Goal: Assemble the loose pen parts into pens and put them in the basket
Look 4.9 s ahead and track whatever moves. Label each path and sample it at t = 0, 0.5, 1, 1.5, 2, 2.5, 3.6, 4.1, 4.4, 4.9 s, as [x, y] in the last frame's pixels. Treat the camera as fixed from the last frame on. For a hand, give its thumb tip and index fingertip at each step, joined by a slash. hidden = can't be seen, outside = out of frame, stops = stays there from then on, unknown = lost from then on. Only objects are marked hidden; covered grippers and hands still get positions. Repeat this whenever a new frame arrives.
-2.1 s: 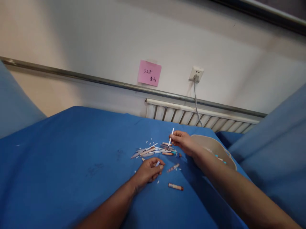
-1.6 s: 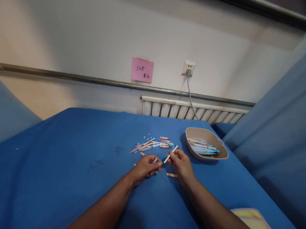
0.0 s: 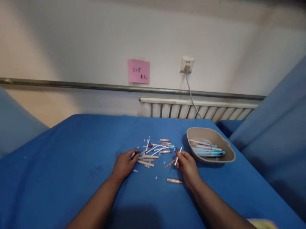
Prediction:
white pen refill: [178, 156] [177, 156] [188, 152] [185, 155] [182, 156] [183, 156] [178, 156] [176, 157] [175, 158] [167, 167]
translucent grey pen grip: [133, 155] [137, 155] [136, 154] [131, 152] [132, 152] [134, 153] [154, 165] [159, 168] [159, 169] [155, 180]
beige pen grip: [146, 163] [146, 163] [146, 168] [148, 173] stops
left hand: [140, 154]/[141, 152] [144, 154]/[146, 154] [144, 152]/[145, 154] [138, 149]/[139, 150] [151, 168]/[150, 157] [142, 152]/[142, 150] [158, 163]/[160, 162] [163, 171]/[164, 168] [163, 172]/[165, 169] [163, 172]/[167, 175]
right hand: [178, 152]/[177, 158] [178, 151]/[177, 156] [188, 148]/[187, 153] [185, 150]/[184, 156] [182, 151]/[181, 157] [182, 150]/[180, 156] [179, 153]/[178, 158] [178, 154]/[177, 159] [176, 157]/[175, 161] [172, 159]/[172, 162]

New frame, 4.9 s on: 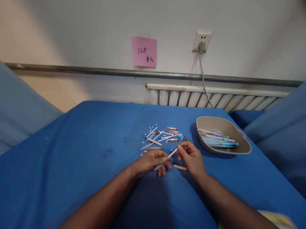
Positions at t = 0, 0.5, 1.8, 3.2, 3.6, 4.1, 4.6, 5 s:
white pen refill: [172, 154] [171, 155] [176, 151] [176, 152] [179, 146] [178, 147] [177, 148] [173, 150]
translucent grey pen grip: [160, 165] [159, 167] hidden [154, 161] [157, 154] [157, 155] [157, 156] [155, 154]
left hand: [169, 158]/[172, 161] [169, 158]/[172, 160] [154, 160]/[154, 164] [160, 163]/[159, 163] [163, 156]/[163, 159] [162, 156]/[162, 159] [163, 156]/[163, 160] [161, 155]/[161, 158]
right hand: [178, 147]/[178, 149] [175, 148]/[176, 152] [186, 142]/[185, 145] [185, 142]/[183, 146] [190, 139]/[188, 142] [190, 140]/[188, 144] [188, 141]/[186, 144] [182, 143]/[181, 147]

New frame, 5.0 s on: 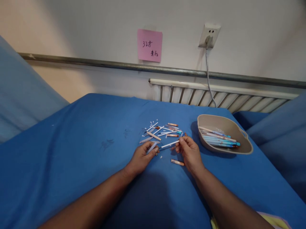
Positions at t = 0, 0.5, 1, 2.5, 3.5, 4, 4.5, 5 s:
white pen refill: [170, 144] [172, 141] [172, 142] [172, 144] [165, 150] [162, 146] [167, 153] hidden
translucent grey pen grip: [152, 148] [153, 145] [154, 149] [154, 153] [160, 155] [158, 152] [160, 157] [159, 162]
peach pen barrel with orange end: [177, 163] [177, 163] [177, 163] [177, 163] [177, 163] [173, 158] [179, 148] [172, 156]
left hand: [158, 149]/[158, 151] [156, 147]/[160, 145] [158, 150]/[161, 148] [160, 153]/[162, 153] [163, 156]/[166, 156] [161, 152]/[165, 150] [164, 159]/[167, 157] [165, 164]/[169, 163]
right hand: [180, 138]/[179, 142] [182, 137]/[182, 141] [183, 137]/[182, 140] [183, 137]/[181, 141] [174, 148]/[170, 146] [173, 160]/[175, 160] [177, 148]/[177, 149] [169, 159]/[169, 159]

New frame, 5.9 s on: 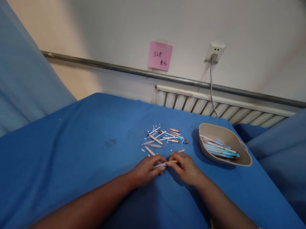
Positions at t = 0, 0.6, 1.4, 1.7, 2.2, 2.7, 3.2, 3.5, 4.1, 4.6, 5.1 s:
translucent grey pen grip: [159, 165] [159, 164] [160, 165] [160, 167] [162, 165] [156, 155] [153, 150] [153, 148] [155, 148] [153, 148] [154, 150]
peach pen barrel with orange end: [171, 162] [171, 163] [172, 164] [169, 166] [171, 160] [161, 146] [157, 144] [157, 142] [159, 143] [157, 142] [158, 145]
left hand: [165, 167]/[167, 166] [165, 167]/[166, 162] [166, 169]/[168, 160] [165, 170]/[168, 159] [168, 167]/[165, 167] [162, 156]/[162, 159] [157, 147]/[160, 151] [157, 147]/[158, 152] [158, 147]/[159, 152] [158, 148]/[157, 152] [160, 151]/[157, 154]
right hand: [168, 163]/[170, 167] [166, 166]/[168, 164] [166, 166]/[168, 166] [166, 164]/[170, 172] [166, 165]/[165, 164] [171, 150]/[170, 147] [189, 154]/[186, 155] [187, 146]/[186, 139] [184, 144]/[182, 139] [188, 142]/[186, 139] [184, 139]/[184, 138]

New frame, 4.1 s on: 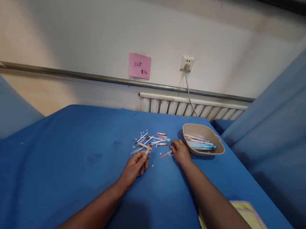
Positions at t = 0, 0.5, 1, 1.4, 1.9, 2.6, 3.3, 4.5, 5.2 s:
translucent grey pen grip: [145, 156] [143, 156] [144, 158] [146, 163] stops
peach pen barrel with orange end: [148, 150] [147, 150] [148, 152] [151, 158] [151, 158] [150, 154] [153, 156] stops
blue pen clicker cap: hidden hidden hidden hidden [169, 147] [166, 144] [159, 150] [161, 152] [159, 149]
left hand: [148, 154]/[149, 159] [148, 155]/[148, 160] [151, 157]/[148, 161] [153, 164]/[154, 165] [153, 164]/[154, 163] [152, 161]/[152, 161] [153, 162]/[154, 164] [152, 164]/[156, 159] [153, 163]/[155, 159]
right hand: [172, 146]/[170, 142] [175, 144]/[173, 142] [172, 142]/[172, 141] [170, 144]/[171, 142] [169, 147]/[170, 145] [166, 145]/[168, 142] [161, 148]/[162, 149] [163, 151]/[162, 154] [165, 143]/[162, 148]

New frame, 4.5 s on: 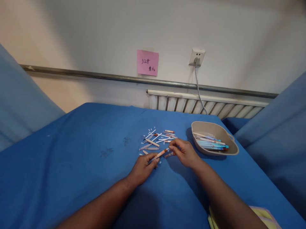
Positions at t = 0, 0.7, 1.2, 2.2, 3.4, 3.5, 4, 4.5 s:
translucent grey pen grip: [153, 160] [154, 158] [154, 158] [153, 160] [155, 159] [153, 158] [187, 141] hidden
peach pen barrel with orange end: [162, 153] [160, 152] [160, 151] [161, 153] [163, 152] [159, 151] [197, 138] [217, 132]
blue pen clicker cap: [169, 148] [166, 145] [167, 145] [168, 147] [170, 146] [166, 143] [208, 136] [226, 134]
left hand: [159, 159]/[163, 155] [160, 159]/[163, 154] [160, 158]/[163, 154] [160, 159]/[164, 156] [160, 158]/[159, 157] [160, 157]/[158, 157] [195, 142]/[193, 142] [214, 134]/[211, 133]
right hand: [171, 147]/[169, 150] [172, 139]/[170, 145] [171, 142]/[172, 140] [171, 142]/[171, 143] [159, 155]/[168, 135] [160, 157]/[166, 140] [170, 167]/[168, 160] [173, 163]/[168, 156]

